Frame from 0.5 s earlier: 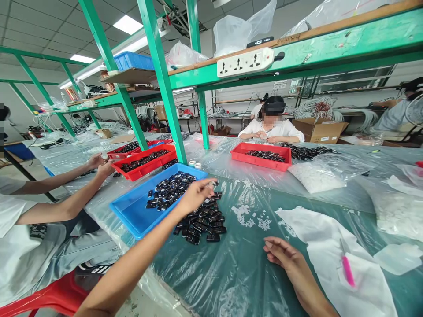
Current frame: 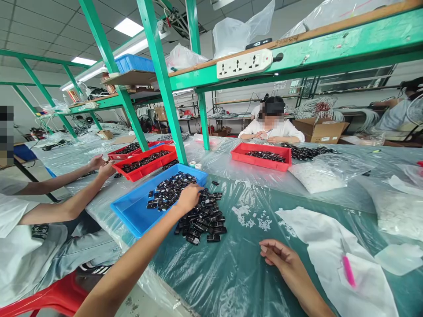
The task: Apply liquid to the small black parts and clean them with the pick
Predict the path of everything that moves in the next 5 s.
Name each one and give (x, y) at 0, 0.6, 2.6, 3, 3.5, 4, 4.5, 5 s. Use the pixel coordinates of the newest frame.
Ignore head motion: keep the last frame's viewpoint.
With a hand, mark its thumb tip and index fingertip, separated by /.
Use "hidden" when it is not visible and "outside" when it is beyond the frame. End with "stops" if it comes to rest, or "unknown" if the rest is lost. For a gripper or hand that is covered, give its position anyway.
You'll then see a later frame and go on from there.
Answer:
translucent squeeze bottle: (399, 258) (399, 258) (399, 258) (367, 235) (296, 233) (290, 241) (289, 243) (287, 245)
left hand: (199, 193)/(204, 190) (216, 192)/(217, 189) (269, 242)/(268, 240) (270, 249)/(272, 243) (266, 245)/(265, 237) (266, 245)/(264, 239) (265, 244)/(264, 239) (265, 248)/(265, 237)

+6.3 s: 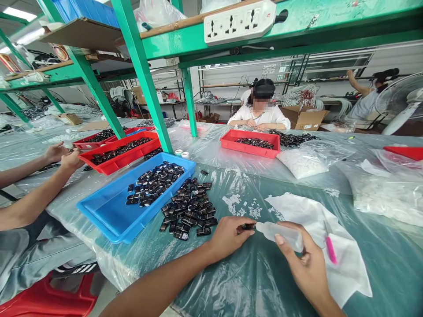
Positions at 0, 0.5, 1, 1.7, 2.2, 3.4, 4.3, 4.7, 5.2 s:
translucent squeeze bottle: (281, 234) (285, 229) (285, 231) (282, 234) (283, 234) (283, 238) (282, 236) (288, 232) (291, 225)
right hand: (276, 237)/(280, 228) (290, 225)/(281, 223) (286, 230)/(281, 225) (280, 236)/(280, 227) (281, 236)/(281, 227) (278, 240)/(281, 230) (278, 239)/(280, 229) (289, 230)/(286, 225) (300, 224)/(290, 230)

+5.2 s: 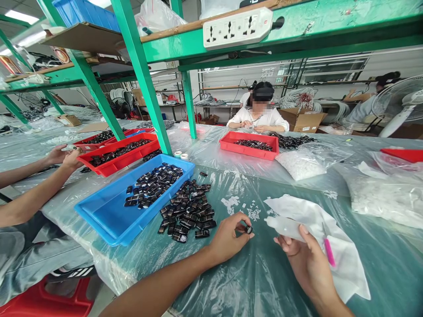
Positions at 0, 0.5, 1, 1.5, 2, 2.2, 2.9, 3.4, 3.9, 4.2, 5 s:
small black plastic part: (248, 230) (248, 230) (250, 234) (253, 240) (253, 238) (254, 238) (254, 238) (254, 237) (253, 237) (259, 247) (266, 268)
translucent squeeze bottle: (288, 227) (292, 218) (278, 216) stops
pink-handled pick: (329, 252) (329, 252) (329, 252) (328, 249) (320, 241) (310, 253) (292, 252) (289, 273) (323, 239) (304, 236) (304, 236)
left hand: (253, 236)/(250, 228) (253, 236)/(251, 229) (256, 243)/(255, 235) (257, 246)/(260, 243) (255, 243)/(261, 240) (251, 242)/(262, 239) (249, 242)/(263, 238) (249, 240)/(261, 234) (256, 243)/(263, 240) (263, 255)/(270, 248) (264, 279)/(280, 272)
right hand: (298, 226)/(288, 232) (286, 225)/(290, 215) (277, 224)/(284, 210) (324, 241)/(323, 237) (306, 238)/(309, 229) (298, 257)/(294, 248) (284, 255)/(276, 247) (281, 266)/(269, 257) (311, 239)/(306, 227) (320, 234)/(316, 222) (246, 207)/(241, 207)

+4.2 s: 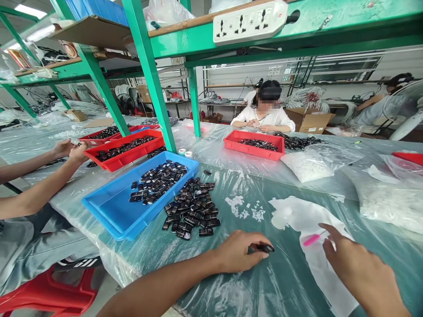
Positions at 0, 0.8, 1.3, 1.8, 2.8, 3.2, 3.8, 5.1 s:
small black plastic part: (264, 247) (271, 269) (256, 229) (253, 226) (239, 204) (242, 208) (246, 214) (254, 229)
left hand: (269, 256)/(276, 250) (269, 280)/(286, 274) (263, 239)/(266, 230) (260, 234)/(257, 240) (245, 207)/(247, 209) (249, 211)/(248, 215) (253, 219)/(252, 220) (260, 235)/(265, 240)
right hand: (327, 238)/(322, 225) (251, 207)/(245, 207) (271, 219)/(270, 210) (266, 233)/(261, 222) (249, 231)/(243, 221) (250, 228)/(242, 222) (261, 230)/(252, 225) (266, 232)/(261, 227)

